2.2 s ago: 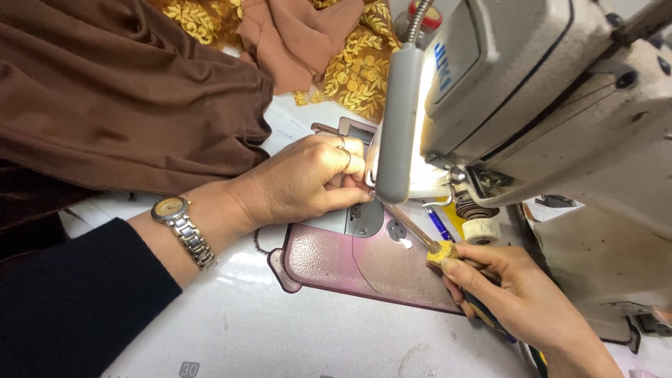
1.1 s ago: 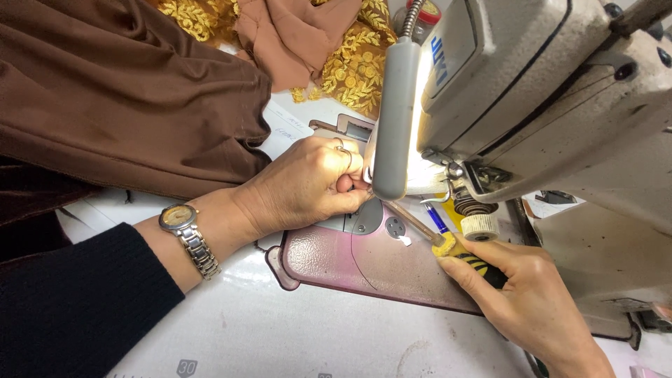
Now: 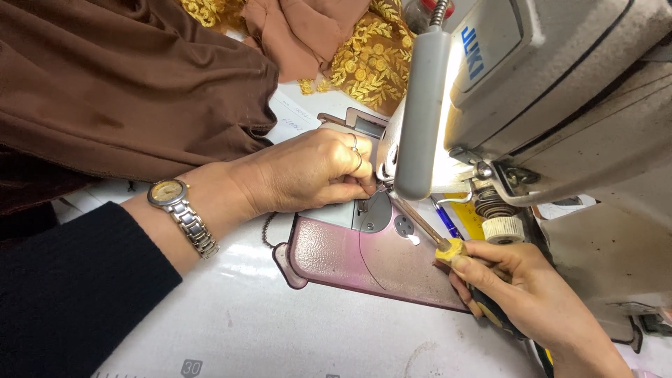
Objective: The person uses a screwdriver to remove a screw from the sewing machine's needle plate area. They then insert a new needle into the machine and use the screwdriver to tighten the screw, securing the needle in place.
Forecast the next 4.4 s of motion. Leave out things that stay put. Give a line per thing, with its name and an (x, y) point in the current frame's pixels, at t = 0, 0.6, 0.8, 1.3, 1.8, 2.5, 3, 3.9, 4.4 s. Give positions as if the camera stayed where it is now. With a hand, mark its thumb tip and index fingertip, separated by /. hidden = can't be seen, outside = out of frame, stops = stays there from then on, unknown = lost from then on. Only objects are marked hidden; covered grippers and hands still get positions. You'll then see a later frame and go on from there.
yellow and black screwdriver: (454, 254) (453, 254) (453, 253) (457, 254) (460, 256) (505, 238) (502, 222) (511, 198) (578, 236)
thin dark sewing thread: (361, 252) (361, 252) (361, 252) (361, 252) (361, 252) (361, 252) hidden hidden (389, 236)
left hand: (370, 195)/(371, 196) (372, 193)/(371, 194) (373, 193)/(371, 195) (379, 194)/(350, 189) (388, 187)/(349, 186) (346, 194)/(340, 196) (381, 279)/(377, 272) (384, 231)/(373, 229) (398, 249)/(381, 243)
right hand: (451, 258)/(452, 290) (449, 258)/(454, 294) (449, 258)/(455, 294) (450, 258)/(465, 296) (452, 258)/(470, 300) (494, 239)/(499, 267) (481, 225)/(492, 221) (492, 198)/(503, 194) (404, 251)/(401, 250)

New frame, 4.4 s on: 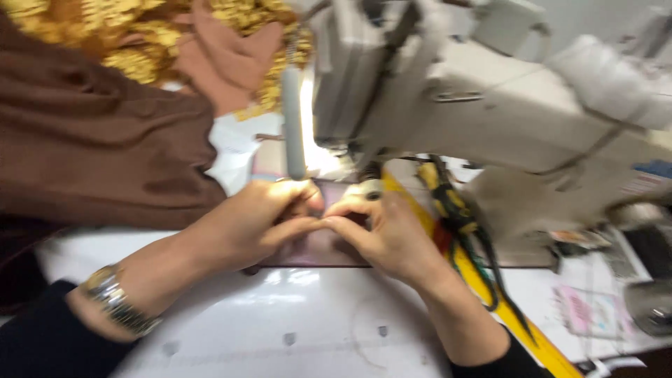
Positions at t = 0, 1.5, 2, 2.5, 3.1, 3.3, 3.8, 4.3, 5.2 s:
yellow and black screwdriver: (439, 185) outside hidden hidden hidden hidden hidden hidden hidden
thin dark sewing thread: (321, 217) hidden hidden hidden hidden hidden (322, 173) (326, 176) (328, 181)
right hand: (325, 223)/(325, 224) outside outside/(669, 221) outside (338, 214)/(350, 235) (333, 206)/(343, 229) (336, 186)/(335, 212) (336, 186)/(338, 217) (335, 182)/(329, 207)

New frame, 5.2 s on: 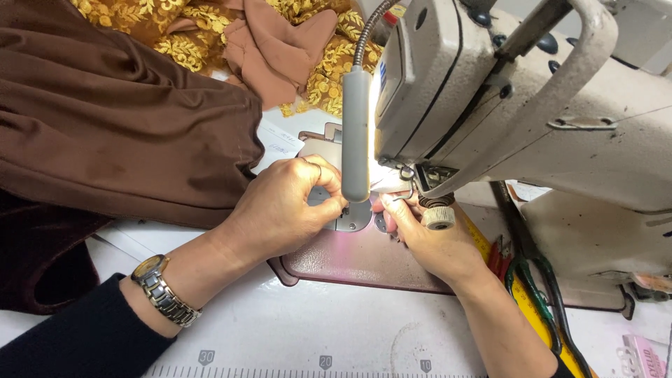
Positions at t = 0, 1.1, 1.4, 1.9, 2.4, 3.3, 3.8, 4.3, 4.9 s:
left hand: (339, 199)/(339, 212) (342, 193)/(340, 207) (340, 185)/(335, 203) (345, 184)/(337, 206) (344, 184)/(337, 204) (347, 191)/(334, 209) (345, 186)/(332, 203) (345, 188)/(326, 205) (346, 190)/(324, 205)
right hand: (385, 191)/(375, 218) (380, 195)/(372, 219) (366, 197)/(377, 221) (356, 197)/(373, 220) (357, 199)/(373, 220) (358, 199)/(372, 212) (359, 198)/(371, 209) stops

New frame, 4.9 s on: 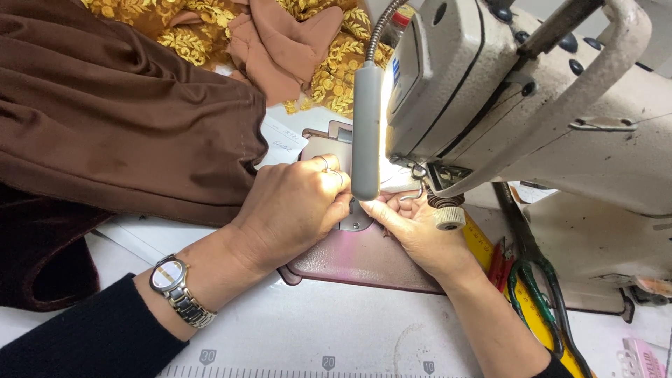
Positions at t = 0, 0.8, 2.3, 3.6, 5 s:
thin dark sewing thread: hidden (353, 198) (380, 186) hidden (358, 215)
left hand: (350, 190)/(328, 205) (342, 193)/(332, 211) (350, 194)/(345, 207) (351, 189)/(341, 205) (352, 216)/(348, 221)
right hand: (363, 197)/(372, 206) (368, 213)/(372, 204) (376, 189)/(382, 215) (357, 195)/(379, 223) (366, 223)/(365, 215)

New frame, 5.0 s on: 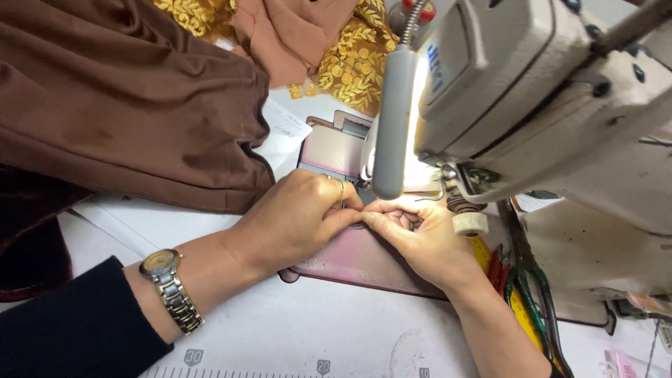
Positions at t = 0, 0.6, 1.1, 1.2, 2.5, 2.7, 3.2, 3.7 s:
thin dark sewing thread: (362, 213) (357, 194) stops
left hand: (358, 215)/(353, 219) (345, 190)/(328, 211) (337, 198)/(339, 210) stops
right hand: (369, 222)/(368, 214) (374, 203)/(379, 197) (376, 200)/(381, 197) (376, 200)/(381, 197) (375, 200)/(382, 201) (374, 200)/(382, 203) (367, 200)/(391, 217) (370, 198)/(393, 222)

